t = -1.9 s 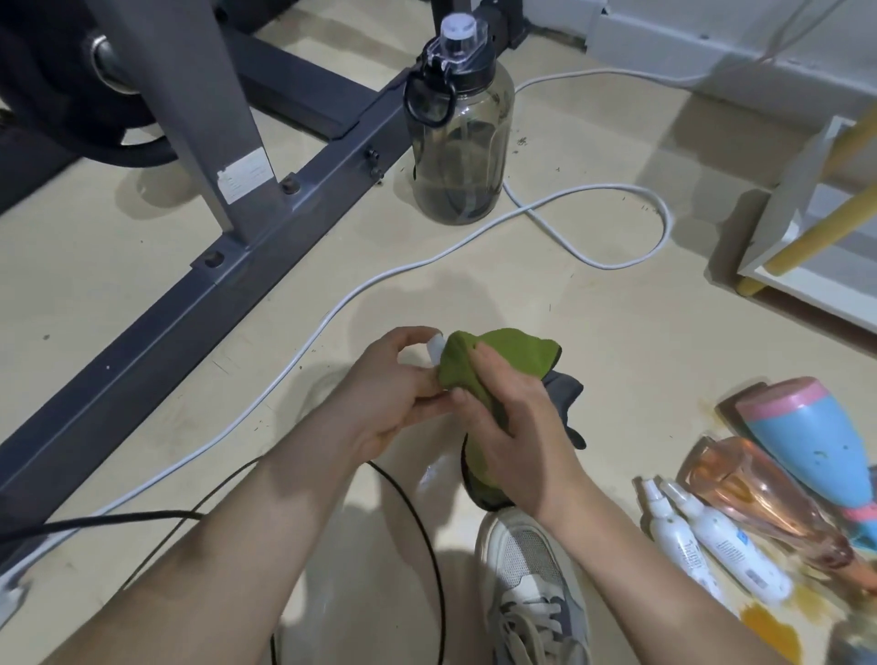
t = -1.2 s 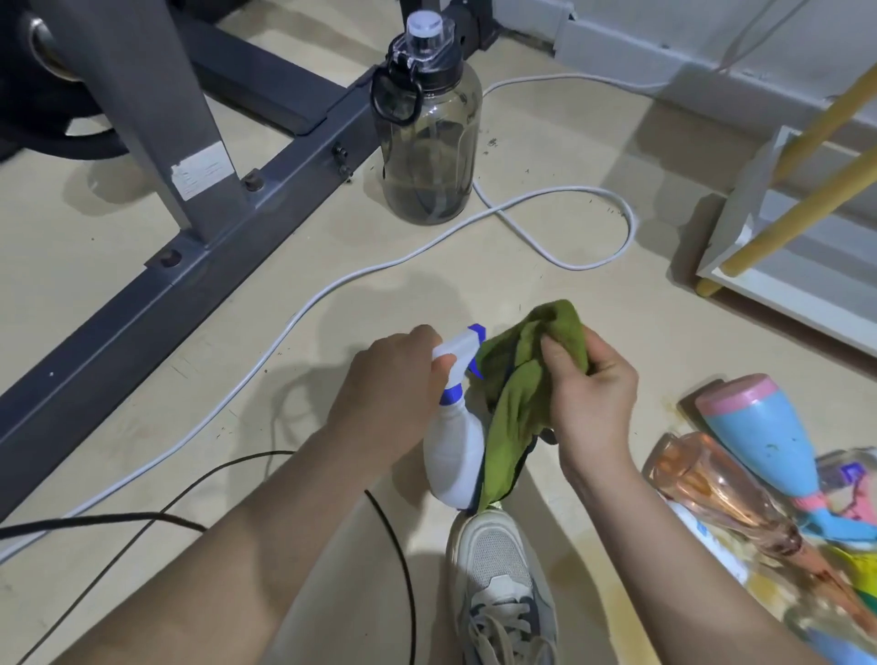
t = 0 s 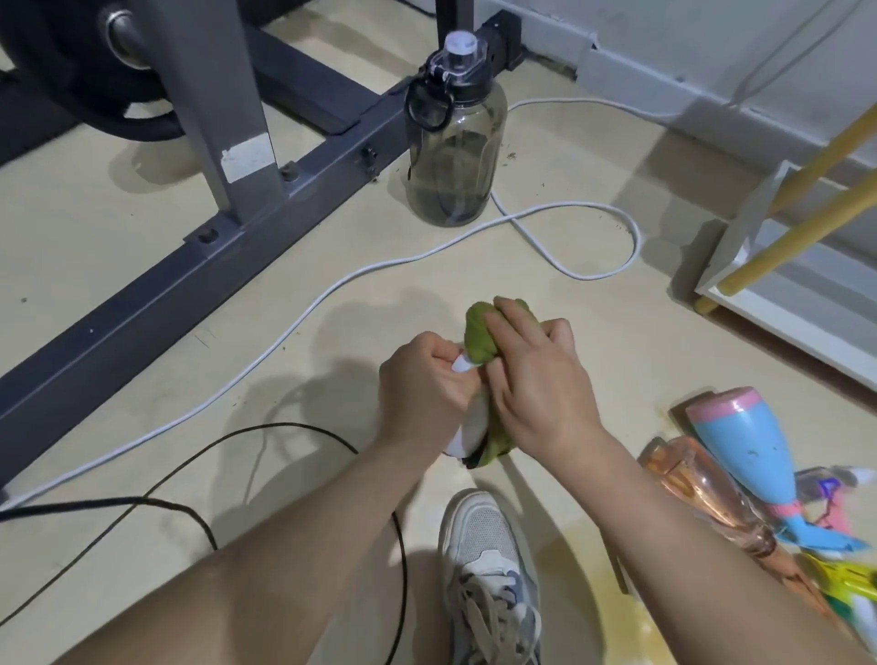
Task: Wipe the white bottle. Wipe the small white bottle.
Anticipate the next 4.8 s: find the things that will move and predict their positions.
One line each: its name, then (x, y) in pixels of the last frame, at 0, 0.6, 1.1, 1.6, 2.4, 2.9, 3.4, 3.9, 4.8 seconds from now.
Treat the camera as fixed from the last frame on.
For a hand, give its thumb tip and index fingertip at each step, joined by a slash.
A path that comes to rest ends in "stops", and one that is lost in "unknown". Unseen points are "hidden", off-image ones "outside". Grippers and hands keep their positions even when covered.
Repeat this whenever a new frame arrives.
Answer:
green and grey cloth: (486, 350) (512, 386) (495, 403) hidden hidden outside (672, 664) (666, 610) (559, 547)
white spray bottle with blue nozzle: (469, 411) (449, 363) (445, 351) (435, 352) stops
small white bottle: (626, 545) (626, 545) (626, 545) (626, 545) (626, 545) (626, 545) (626, 545) (612, 513) (546, 476)
left hand: (479, 369)/(462, 368) (438, 349)/(427, 350) (443, 334)/(410, 325) unknown
right hand: (501, 356)/(478, 314) (549, 350)/(528, 327) (525, 368)/(504, 360) unknown

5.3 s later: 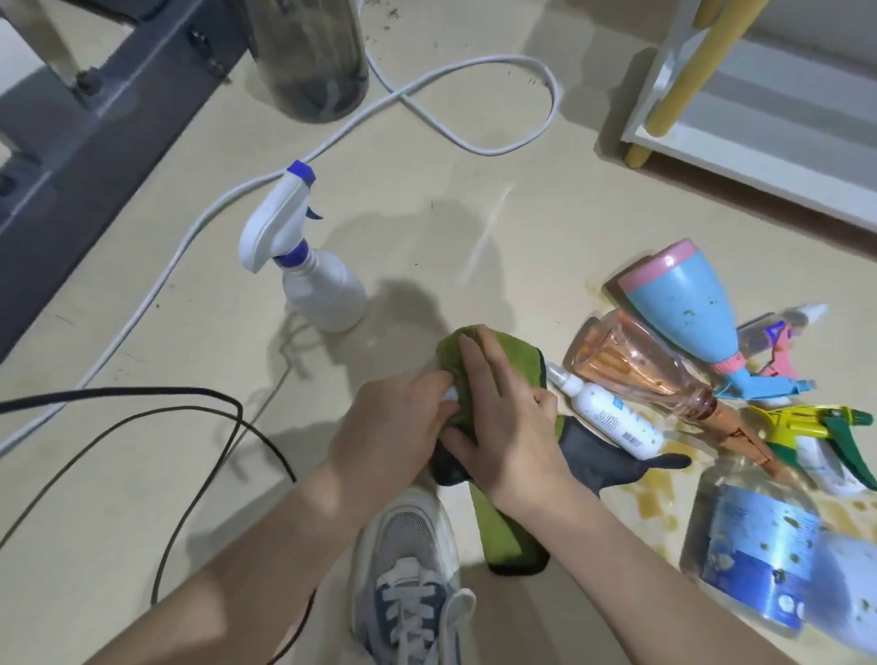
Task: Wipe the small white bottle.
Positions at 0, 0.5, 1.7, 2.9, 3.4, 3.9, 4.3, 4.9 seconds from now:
green and grey cloth: (507, 446) (526, 432) (496, 457) (479, 457) (483, 460) (502, 433) (515, 432) (519, 420)
small white bottle: (451, 396) hidden (458, 362) (407, 380) (423, 401) (418, 401) (428, 412) (429, 413)
left hand: (457, 396)/(444, 408) (440, 365)/(428, 379) (457, 344)/(435, 344) (399, 348)/(401, 396) (408, 389)/(407, 411) (409, 404)/(420, 395) (410, 383)/(415, 422) (410, 414)/(421, 436)
right hand: (448, 422)/(464, 335) (454, 409)/(440, 352) (472, 396)/(458, 336) (444, 424)/(423, 354) (437, 396)/(430, 368) (444, 409)/(432, 377) (489, 439)/(455, 380) (452, 389)/(442, 354)

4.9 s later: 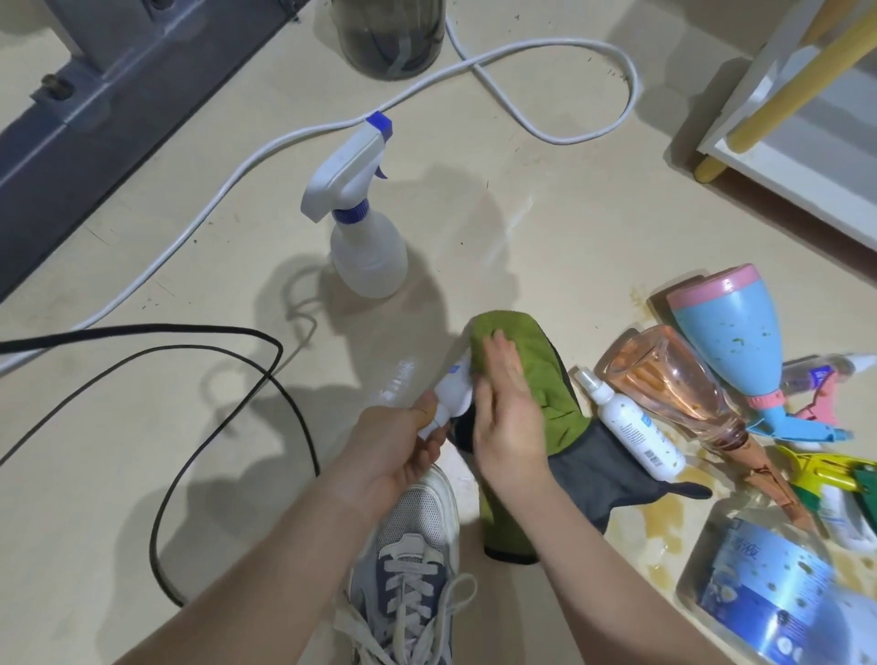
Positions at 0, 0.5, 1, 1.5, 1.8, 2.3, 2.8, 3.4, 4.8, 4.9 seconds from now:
green and grey cloth: (545, 418) (479, 374) (466, 380) (474, 384) (469, 336) (518, 341) (523, 423) (504, 423) (757, 617) outside
small white bottle: (452, 395) (487, 397) (510, 373) (496, 404) (520, 334) (506, 342) (508, 326) (550, 314) (713, 296) hidden
left hand: (436, 393)/(443, 417) (455, 412)/(463, 395) (455, 376)/(446, 352) (478, 311)/(482, 319) (503, 357)/(525, 352) (481, 288)/(500, 317) (542, 317)/(533, 316) (556, 352)/(548, 263) (773, 159)/(743, 148) unknown
right hand: (483, 375)/(477, 339) (558, 366)/(570, 336) (496, 397)/(496, 384) (491, 439)/(471, 422) (507, 384)/(485, 366) (514, 411)/(496, 334) (545, 271)/(481, 322) (534, 319)/(506, 346) (696, 488)/(708, 475) outside

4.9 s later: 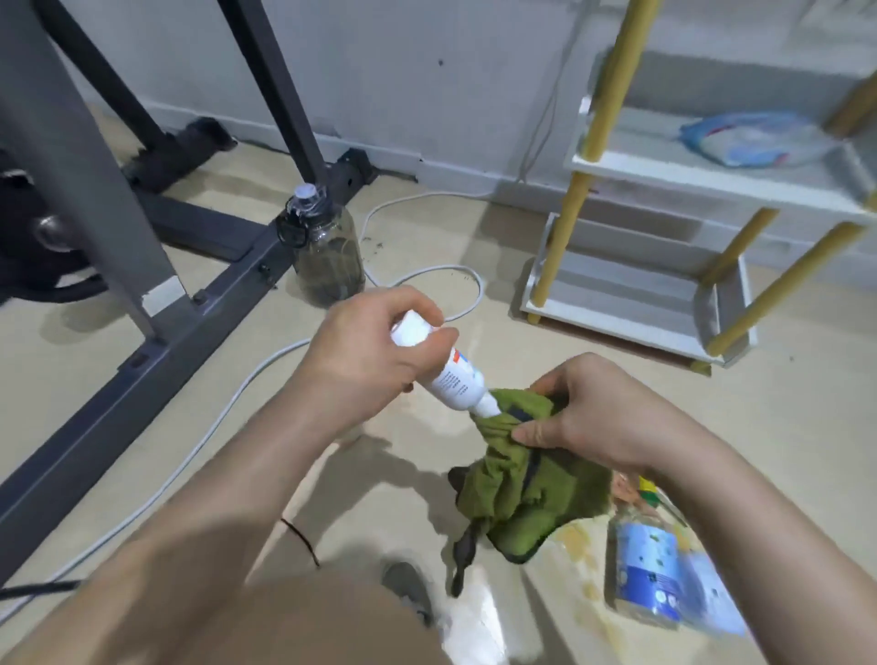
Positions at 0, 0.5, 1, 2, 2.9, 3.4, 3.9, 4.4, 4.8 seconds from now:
green and grey cloth: (528, 480) outside outside outside outside outside outside (340, 556) (394, 464)
small white bottle: (447, 369) outside outside outside (758, 645) outside (462, 591) (287, 427) (325, 475)
left hand: (452, 328)/(443, 330) outside outside outside/(847, 610) (748, 625)/(825, 654) outside (425, 413)/(330, 430) (263, 358)/(249, 399) (314, 437)/(305, 469)

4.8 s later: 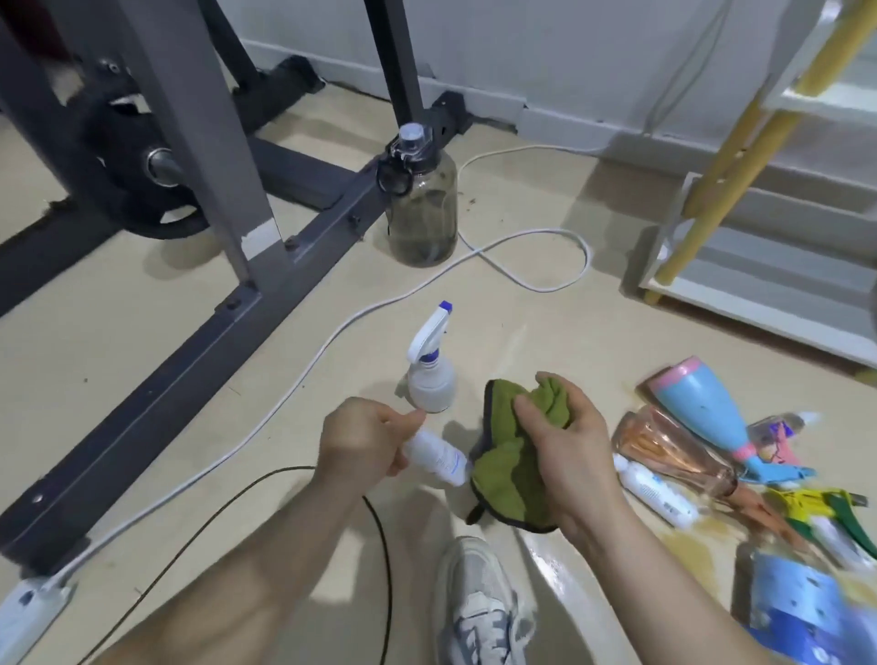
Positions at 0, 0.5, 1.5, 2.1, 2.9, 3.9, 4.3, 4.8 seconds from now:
green and grey cloth: (518, 455) (477, 462) (517, 415) (435, 365) (483, 334) (541, 447) (630, 477) outside
small white bottle: (434, 455) (451, 436) (470, 396) (464, 396) (456, 394) (468, 393) (464, 402) (464, 402)
left hand: (421, 409)/(411, 445) (443, 437)/(449, 439) (479, 402)/(473, 401) (406, 364)/(409, 371) (426, 354)/(426, 349) (477, 386)/(470, 368) (633, 503)/(627, 464) outside
right hand: (515, 396)/(526, 373) (482, 448)/(471, 412) (515, 365)/(508, 356) (422, 328)/(408, 312) (467, 282)/(467, 291) (549, 420)/(539, 405) (676, 455)/(652, 448) outside

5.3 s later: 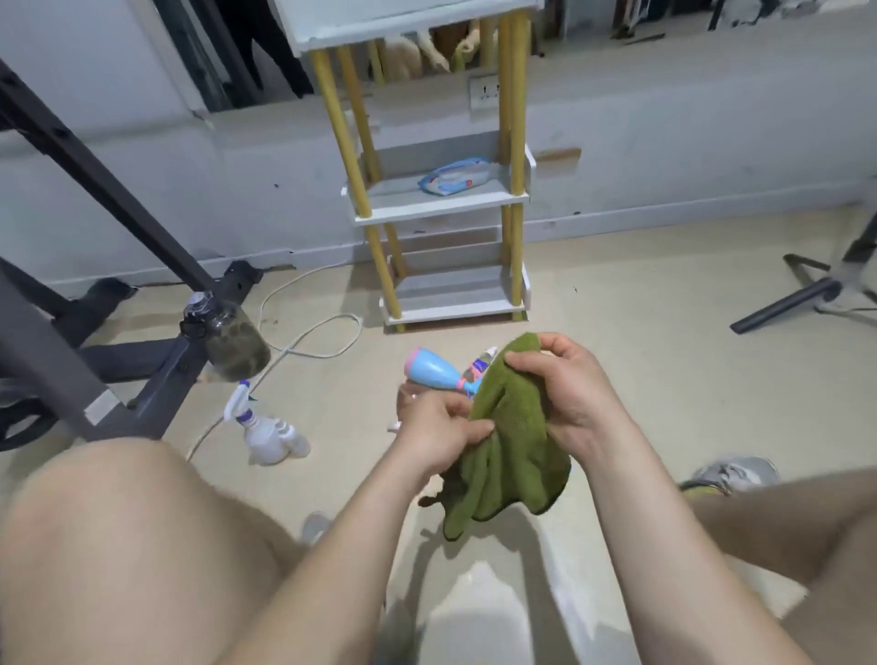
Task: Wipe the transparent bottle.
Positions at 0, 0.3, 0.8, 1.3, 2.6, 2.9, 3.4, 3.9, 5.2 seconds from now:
green and grey cloth: (507, 441) (527, 537) (518, 482) (547, 476) (464, 459) (363, 456) (370, 439) (359, 431) (364, 425)
transparent spray bottle with yellow-green trigger: (502, 433) (502, 433) (502, 433) (502, 433) (470, 431) (367, 442) (328, 446) (311, 452) (343, 445)
left hand: (492, 429)/(486, 426) (474, 518)/(495, 503) (486, 442)/(471, 439) (514, 437)/(490, 450) (383, 421)/(389, 408) (315, 367)/(312, 387) (284, 403)/(288, 424) (274, 414)/(283, 431) (285, 402)/(291, 423)
right hand: (500, 363)/(514, 346) (529, 483)/(532, 450) (539, 446)/(547, 453) (582, 432)/(574, 434) (442, 440)/(467, 390) (340, 455)/(356, 389) (306, 436)/(317, 408) (309, 449)/(294, 416) (336, 452)/(341, 414)

